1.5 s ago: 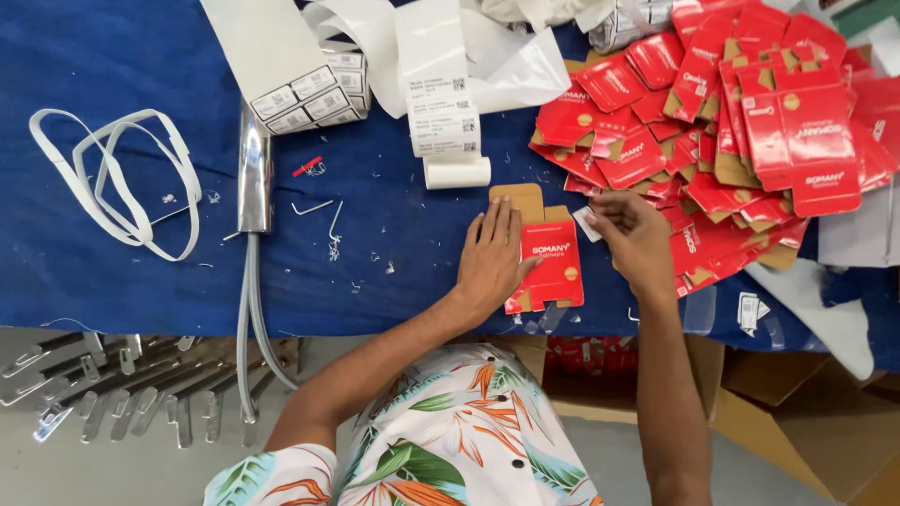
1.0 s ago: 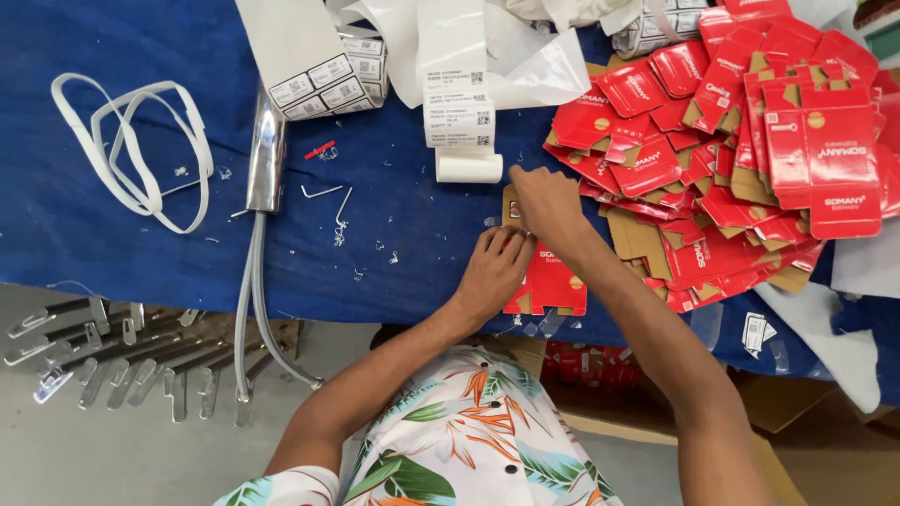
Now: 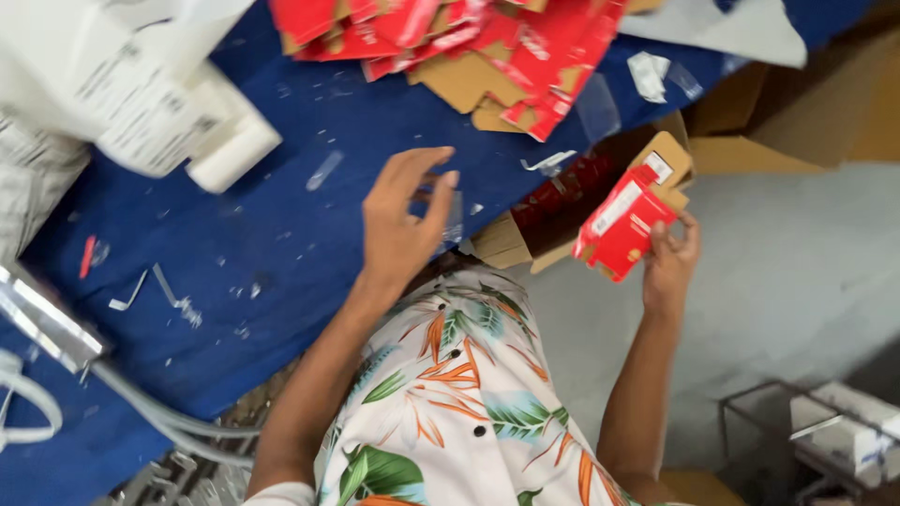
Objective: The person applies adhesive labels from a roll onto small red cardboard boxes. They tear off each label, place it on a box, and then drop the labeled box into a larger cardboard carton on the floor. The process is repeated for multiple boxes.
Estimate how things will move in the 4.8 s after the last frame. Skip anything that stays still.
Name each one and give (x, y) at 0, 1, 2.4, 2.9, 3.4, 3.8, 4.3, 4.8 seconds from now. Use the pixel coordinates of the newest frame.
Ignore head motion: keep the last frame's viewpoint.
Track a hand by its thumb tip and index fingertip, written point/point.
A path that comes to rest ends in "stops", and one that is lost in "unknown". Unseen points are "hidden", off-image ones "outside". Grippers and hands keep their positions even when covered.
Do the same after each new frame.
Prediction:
flat red cardboard box: hidden hidden (301, 309) (310, 294) (326, 298) stops
flat red cardboard box: hidden hidden (244, 185) (158, 204) stops
roll of long white labels: (214, 138) (214, 138) (214, 138) (214, 138) (214, 138) (214, 138) (194, 182) (157, 257)
long white label: hidden hidden hidden hidden hidden (93, 134) (65, 142) outside
left hand: (451, 178)/(448, 153) (104, 209)/(102, 200) (276, 304)/(259, 275) (268, 268)/(261, 228) (265, 269)/(261, 254) (132, 241)/(122, 229) (15, 127)/(35, 117) (5, 131)/(34, 121)
right hand: (655, 220)/(666, 209) (201, 145)/(222, 126) (344, 239)/(321, 214) (325, 284)/(304, 245) (315, 251)/(311, 215) (235, 195)/(235, 176) (64, 95)/(74, 57) (35, 194)/outside

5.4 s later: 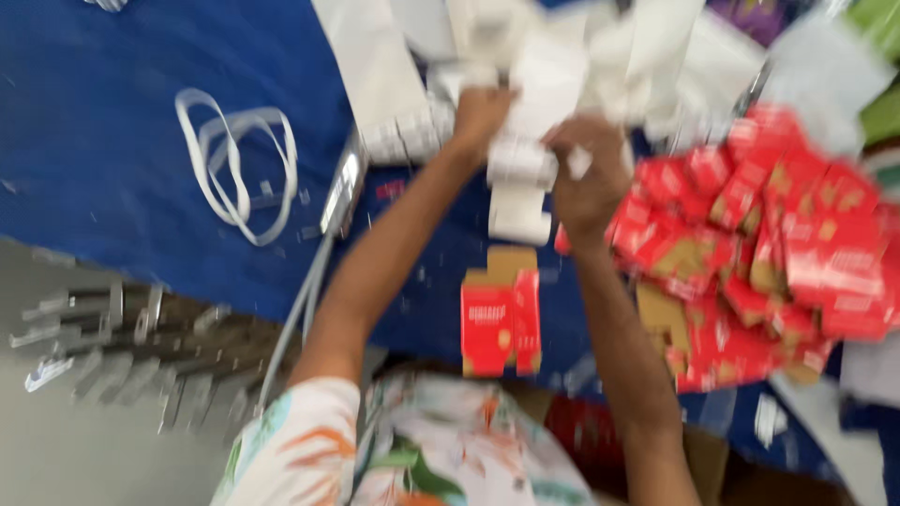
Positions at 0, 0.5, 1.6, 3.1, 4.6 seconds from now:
flat red cardboard box: (501, 315) (501, 321) (511, 322) (498, 301) (577, 320)
roll of black-bordered labels: (408, 135) (408, 135) (408, 135) (418, 123) (421, 113)
long white label: (578, 162) (523, 331) (535, 324) (526, 303) (599, 329)
small black-bordered label: hidden hidden hidden (465, 209) (612, 296)
left hand: (519, 87)/(519, 98) (503, 290)/(507, 279) (400, 139)/(344, 120) (389, 125)/(377, 118) (596, 296)/(602, 284)
right hand: (550, 149)/(561, 141) (529, 310)/(543, 306) (524, 285)/(539, 258) (477, 217)/(479, 209) (591, 350)/(598, 333)

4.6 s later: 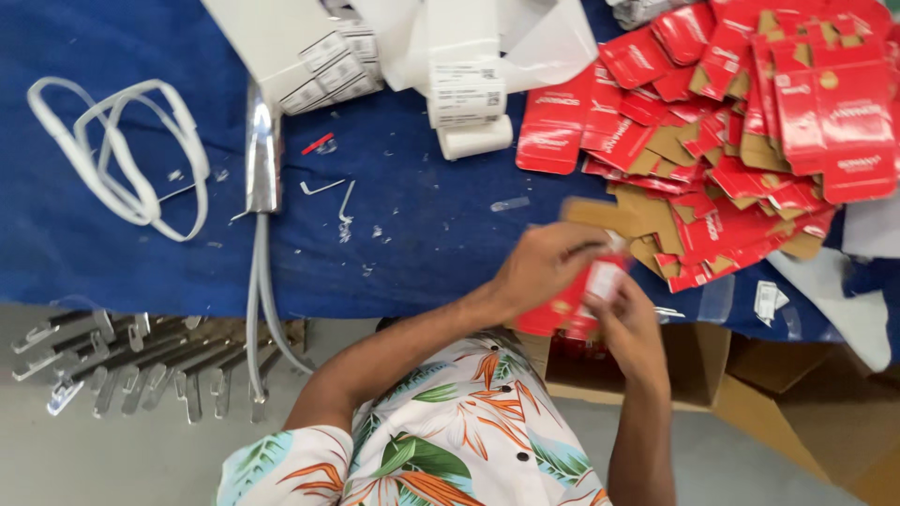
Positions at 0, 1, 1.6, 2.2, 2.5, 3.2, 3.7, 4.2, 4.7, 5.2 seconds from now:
flat red cardboard box: (565, 121) (517, 234) (468, 260) (468, 260) (468, 260) (460, 234) (453, 230) (431, 304) stops
roll of long white labels: (472, 122) (472, 122) (480, 136) (462, 127) (471, 112) (480, 144) stops
roll of black-bordered labels: (329, 70) (329, 70) (329, 70) (329, 70) (329, 70) (329, 70) (329, 70) (323, 110) (354, 115) (367, 132)
long white label: (465, 74) (465, 74) (478, 91) (448, 85) (483, 72) (446, 240) (440, 234) (426, 290) stops
small black-bordered label: hidden hidden hidden hidden hidden hidden hidden (341, 99) (368, 122) (373, 153)
left hand: (592, 254)/(597, 239) (491, 179)/(503, 159) (464, 61)/(437, 59) (466, 51)/(467, 35) (464, 22)/(466, 8) (447, 190)/(444, 181) (434, 180)/(430, 168) (338, 152)/(276, 133) (338, 100)/(316, 77) (362, 113)/(353, 101)
right hand: (599, 301)/(606, 279) (674, 261)/(669, 255) (505, 60)/(529, 52) (466, 78)/(469, 56) (473, 74)/(471, 70) (458, 227)/(476, 213) (463, 262)/(475, 197) (337, 112)/(362, 65) (374, 131)/(378, 98) (380, 158)/(367, 147)

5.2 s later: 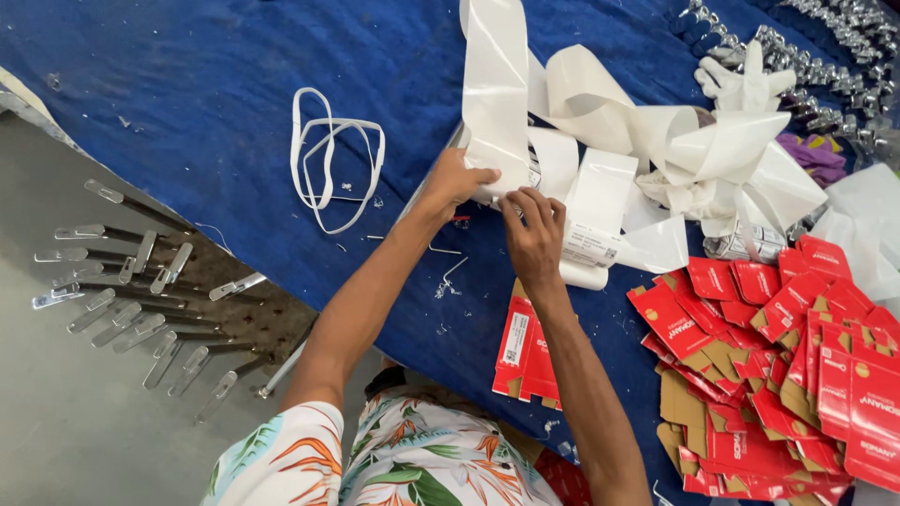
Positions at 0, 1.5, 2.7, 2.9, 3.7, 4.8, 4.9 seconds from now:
flat red cardboard box: (532, 351) (551, 295) hidden hidden hidden hidden hidden
flat red cardboard box: (671, 318) (671, 318) (671, 318) (671, 318) (671, 318) (669, 300) (678, 297)
roll of long white labels: (586, 260) (586, 260) (584, 211) (594, 208) (575, 204) (587, 229) (587, 229)
roll of black-bordered labels: (501, 186) (482, 155) stops
long white label: (515, 339) (532, 289) hidden hidden hidden hidden hidden
small black-bordered label: (506, 202) (541, 264) hidden hidden hidden hidden hidden
long white label: (592, 247) (592, 247) (599, 206) (608, 204) (596, 200) (689, 471) (690, 471)
left hand: (499, 171)/(492, 160) (517, 285)/(535, 271) (587, 186)/(575, 170) (588, 199)/(593, 169) (576, 185)/(585, 176) (638, 307)/(661, 293) (632, 311)/(655, 296)
right hand: (505, 209)/(502, 196) (565, 280)/(582, 252) (710, 389)/(712, 388) (645, 232)/(661, 230) (579, 207)/(587, 193) (708, 470)/(737, 473) (705, 475)/(729, 475)

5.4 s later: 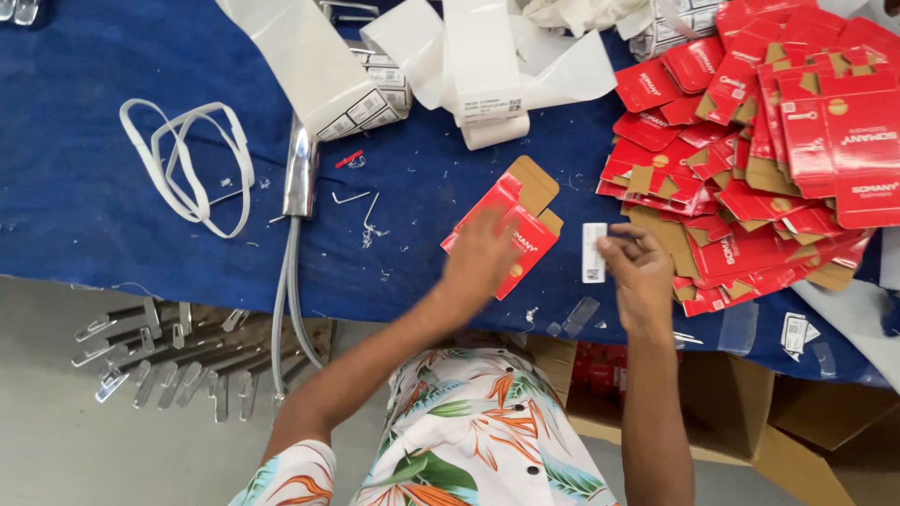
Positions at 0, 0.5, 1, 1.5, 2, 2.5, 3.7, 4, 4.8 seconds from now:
flat red cardboard box: (506, 231) (506, 226) (496, 236) (494, 226) (494, 240) (497, 244) (489, 206) (487, 202) (538, 226)
long white label: (593, 253) (533, 235) (499, 246) (497, 239) (501, 246) hidden (488, 221) (491, 221) (521, 243)
small black-bordered label: hidden hidden hidden hidden hidden (360, 125) (496, 161) (464, 180) (515, 190)
left hand: (524, 255)/(509, 210) (483, 225)/(467, 194) (468, 209)/(460, 187) (466, 202)/(456, 181) (331, 98)/(284, 88) (341, 109)/(332, 89) (494, 228)/(469, 182) (491, 221)/(476, 196) (501, 210)/(504, 201)
right hand: (607, 241)/(618, 226) (532, 225)/(540, 213) (488, 230)/(514, 215) (515, 270)/(523, 215) (480, 236)/(492, 204) (360, 145)/(351, 121) (503, 158)/(505, 128) (466, 173)/(463, 146) (568, 233)/(583, 210)

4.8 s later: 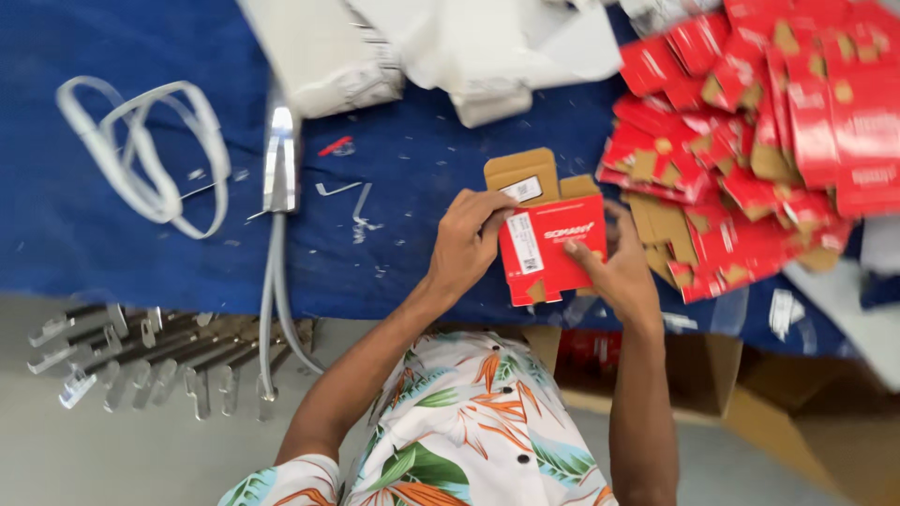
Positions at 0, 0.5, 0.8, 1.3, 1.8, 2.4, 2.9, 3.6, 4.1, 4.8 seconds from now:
flat red cardboard box: (550, 235) (721, 387) hidden hidden hidden hidden hidden hidden hidden hidden
flat red cardboard box: (852, 135) (852, 135) (852, 135) (858, 146) (885, 97) (533, 234) (538, 245) (538, 245) (558, 235) (551, 238)
roll of long white labels: (491, 96) (491, 96) (491, 96) (491, 96) (491, 96) (491, 96) (529, 94) (520, 94) (535, 103) (535, 103)
long white label: (525, 243) (710, 377) hidden hidden hidden hidden hidden hidden hidden hidden
small black-bordered label: (522, 190) (759, 378) hidden hidden hidden hidden hidden hidden hidden hidden
long white label: (496, 92) (496, 92) (496, 92) (496, 92) (496, 92) (496, 92) (539, 75) (621, 167) (569, 251) (569, 247)
left hand: (509, 216)/(512, 206) (539, 216)/(540, 205) (519, 224)/(519, 216) (492, 231)/(489, 226) (497, 234)/(494, 224) (502, 206)/(481, 179) (520, 61)/(512, 50) (487, 61)/(467, 35) (553, 235)/(557, 211) (555, 221)/(557, 201)
right hand: (576, 236)/(592, 209) (708, 401)/(708, 399) (745, 309)/(773, 316) (811, 184)/outside (856, 153)/(882, 125) (545, 130)/(553, 100) (526, 93)/(529, 75) (625, 154)/(647, 145) (569, 235)/(595, 229) (567, 287)/(607, 237)

